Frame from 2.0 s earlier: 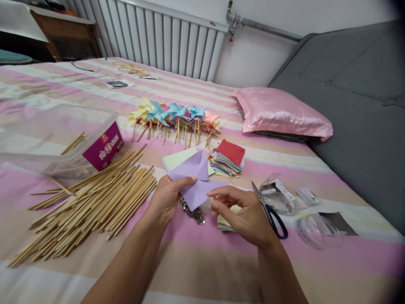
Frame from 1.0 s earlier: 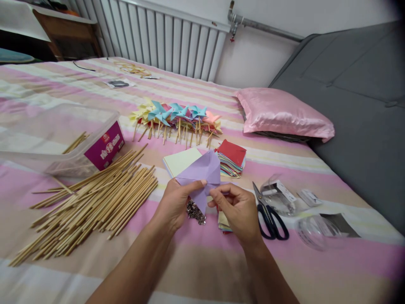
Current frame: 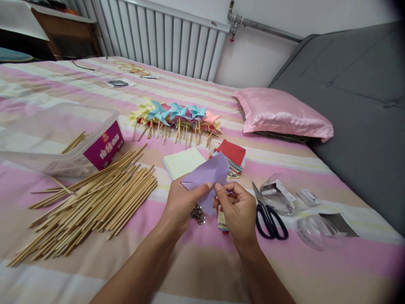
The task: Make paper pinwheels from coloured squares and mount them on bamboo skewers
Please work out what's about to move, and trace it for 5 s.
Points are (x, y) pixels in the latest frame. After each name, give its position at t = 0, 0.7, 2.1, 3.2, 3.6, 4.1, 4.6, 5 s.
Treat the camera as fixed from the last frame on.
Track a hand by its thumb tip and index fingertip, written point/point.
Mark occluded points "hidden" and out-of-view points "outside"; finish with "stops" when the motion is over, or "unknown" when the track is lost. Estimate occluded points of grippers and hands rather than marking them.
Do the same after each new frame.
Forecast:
purple paper pinwheel: (211, 182) (211, 182) (219, 202) (197, 178) (200, 179) (206, 179) (211, 178) (213, 177)
left hand: (215, 183)/(210, 177) (216, 183)/(209, 177) (222, 200)/(218, 203) (201, 176)/(197, 172) (204, 178)/(202, 174) (209, 178)/(208, 175) (215, 182)/(213, 177) (215, 182)/(213, 178)
right hand: (215, 185)/(218, 195) (214, 187)/(220, 197) (220, 195)/(225, 173) (227, 196)/(226, 187) (206, 203)/(202, 197) (212, 187)/(212, 192) (215, 184)/(216, 192) (214, 186)/(216, 193)

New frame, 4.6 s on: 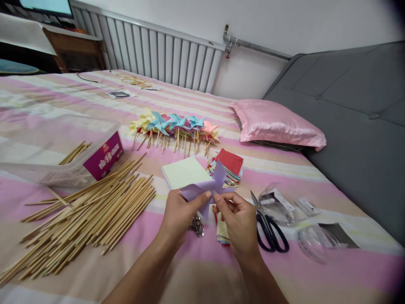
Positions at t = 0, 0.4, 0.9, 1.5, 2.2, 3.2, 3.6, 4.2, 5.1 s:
purple paper pinwheel: (211, 188) (212, 188) (211, 191) (218, 203) (216, 212) (199, 191) (204, 190) (209, 187) (213, 189)
left hand: (214, 193)/(212, 187) (215, 193)/(212, 188) (214, 191)/(211, 182) (218, 196)/(216, 199) (217, 212)/(219, 212) (203, 189)/(200, 193) (207, 190)/(204, 198) (212, 193)/(211, 192) (218, 197)/(215, 194)
right hand: (215, 195)/(215, 203) (213, 197)/(216, 204) (215, 196)/(216, 191) (222, 198)/(220, 199) (216, 206)/(215, 209) (205, 217)/(197, 208) (206, 202)/(205, 208) (213, 196)/(211, 204) (214, 196)/(214, 203)

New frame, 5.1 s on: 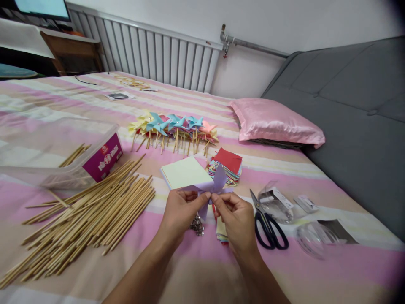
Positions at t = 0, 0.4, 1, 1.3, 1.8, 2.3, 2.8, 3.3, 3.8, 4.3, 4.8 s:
purple paper pinwheel: (211, 188) (211, 188) (179, 176) (183, 179) (185, 180) (185, 180) (185, 180) stops
left hand: (216, 196)/(213, 192) (213, 195)/(213, 193) (180, 177)/(181, 175) (184, 179)/(185, 180) (185, 180)/(186, 180) (186, 180)/(187, 179) (187, 181)/(188, 181) stops
right hand: (213, 194)/(212, 202) (211, 195)/(211, 205) (204, 212)/(200, 209) (196, 223)/(190, 218) (197, 225)/(190, 217) (195, 216)/(188, 212) (195, 213)/(187, 209) (203, 212)/(197, 208) (203, 213)/(198, 213) (206, 209)/(201, 209) (207, 211)/(199, 208)

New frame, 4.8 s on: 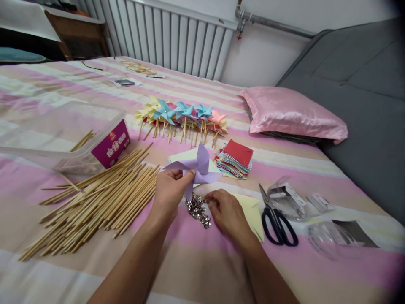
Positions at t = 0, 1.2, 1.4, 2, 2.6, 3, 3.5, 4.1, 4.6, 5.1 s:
purple paper pinwheel: (197, 171) (197, 171) (197, 170) (217, 181) (220, 182) (221, 182) (222, 182) (223, 184) (224, 186) (223, 187)
left hand: (198, 171)/(199, 172) (199, 172)/(198, 171) (199, 171)/(199, 172) (220, 185)/(218, 192) (224, 187)/(213, 201) (223, 187)/(222, 193) (223, 187)/(223, 191) (222, 188)/(227, 187) (220, 190)/(226, 186) (221, 191)/(228, 188)
right hand: (214, 202)/(206, 198) (213, 203)/(208, 201) (214, 201)/(208, 202) (222, 195)/(218, 196) (224, 192)/(224, 190) (224, 191)/(222, 193) (226, 191)/(225, 193) (226, 189)/(241, 176) (223, 191)/(221, 186) (224, 190)/(220, 183)

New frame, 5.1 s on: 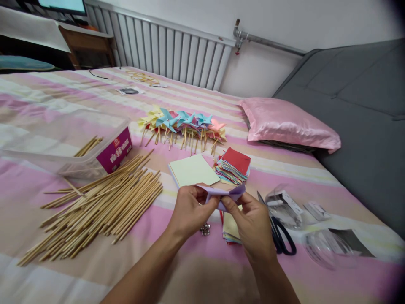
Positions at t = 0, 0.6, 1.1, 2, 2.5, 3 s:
purple paper pinwheel: (223, 193) (226, 193) (220, 193) (229, 189) (214, 196) (250, 261)
left hand: (220, 197)/(227, 194) (227, 201)/(227, 200) (224, 198)/(226, 193) (204, 176)/(205, 185) (174, 189)/(186, 185) (133, 276)/(147, 265)
right hand: (223, 196)/(220, 189) (225, 195)/(222, 189) (225, 196)/(220, 191) (229, 191)/(229, 184) (216, 203)/(214, 201) (251, 272)/(243, 260)

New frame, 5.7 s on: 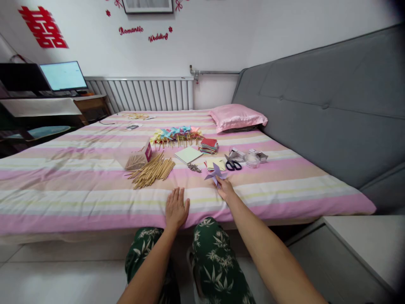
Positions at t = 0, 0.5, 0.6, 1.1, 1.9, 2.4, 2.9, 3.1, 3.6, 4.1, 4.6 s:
purple paper pinwheel: hidden hidden hidden (217, 174) (217, 175) (217, 175) (214, 175) (211, 168) (195, 144) (193, 150) (190, 153)
bamboo skewer: hidden hidden hidden hidden hidden (179, 164) (186, 163) (185, 160) (184, 156) (186, 145) (187, 152)
left hand: (187, 200)/(183, 189) (187, 200)/(183, 188) (187, 199)/(183, 189) (188, 190)/(185, 187) (170, 172)/(171, 172) (177, 168)/(179, 167) (186, 165)/(189, 167) (186, 162)/(189, 164) (184, 156)/(188, 159) (187, 147)/(189, 149) (187, 153)/(189, 154)

